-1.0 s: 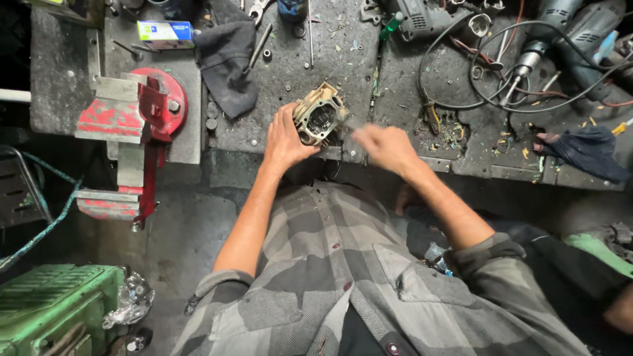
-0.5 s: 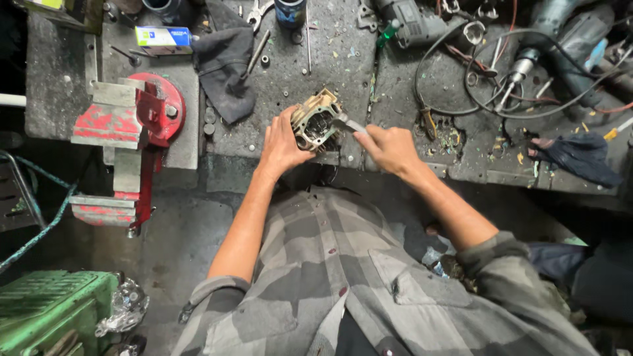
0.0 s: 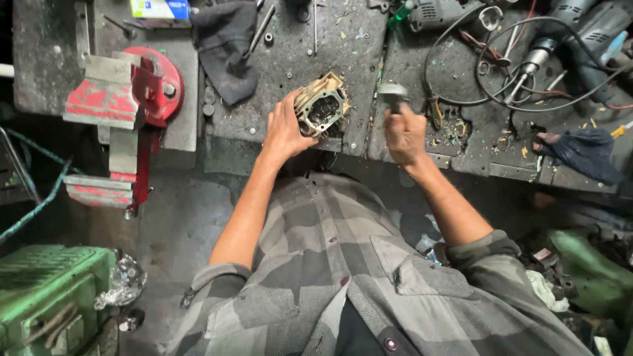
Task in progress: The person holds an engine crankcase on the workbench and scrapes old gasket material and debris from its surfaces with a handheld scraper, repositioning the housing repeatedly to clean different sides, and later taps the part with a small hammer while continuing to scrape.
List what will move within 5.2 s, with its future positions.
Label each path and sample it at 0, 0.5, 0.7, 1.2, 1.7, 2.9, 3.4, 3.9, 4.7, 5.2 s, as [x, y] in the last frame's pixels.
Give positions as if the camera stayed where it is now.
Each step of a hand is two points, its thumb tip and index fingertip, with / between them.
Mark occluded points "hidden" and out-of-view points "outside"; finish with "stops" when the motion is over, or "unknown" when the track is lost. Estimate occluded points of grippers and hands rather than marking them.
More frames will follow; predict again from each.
small metal hammer: [394, 99] [361, 106] [388, 77] [396, 89] [352, 118] [360, 99] [391, 63] [350, 81] [351, 88] [379, 80]
left hand: [322, 137]/[300, 81] [322, 137]/[301, 79] [322, 137]/[301, 79] [320, 137]/[301, 81] [323, 134]/[301, 76] [321, 134]/[302, 76] [320, 136]/[301, 78] [322, 132]/[301, 75] [322, 133]/[301, 76] [328, 123]/[310, 68]
right hand: [389, 110]/[383, 116] [362, 117]/[377, 121] [386, 89]/[391, 103] [383, 97]/[383, 112] [358, 123]/[372, 128] [363, 103]/[380, 110] [386, 63]/[389, 89] [356, 90]/[369, 95] [349, 93]/[362, 94] [379, 89]/[380, 108]

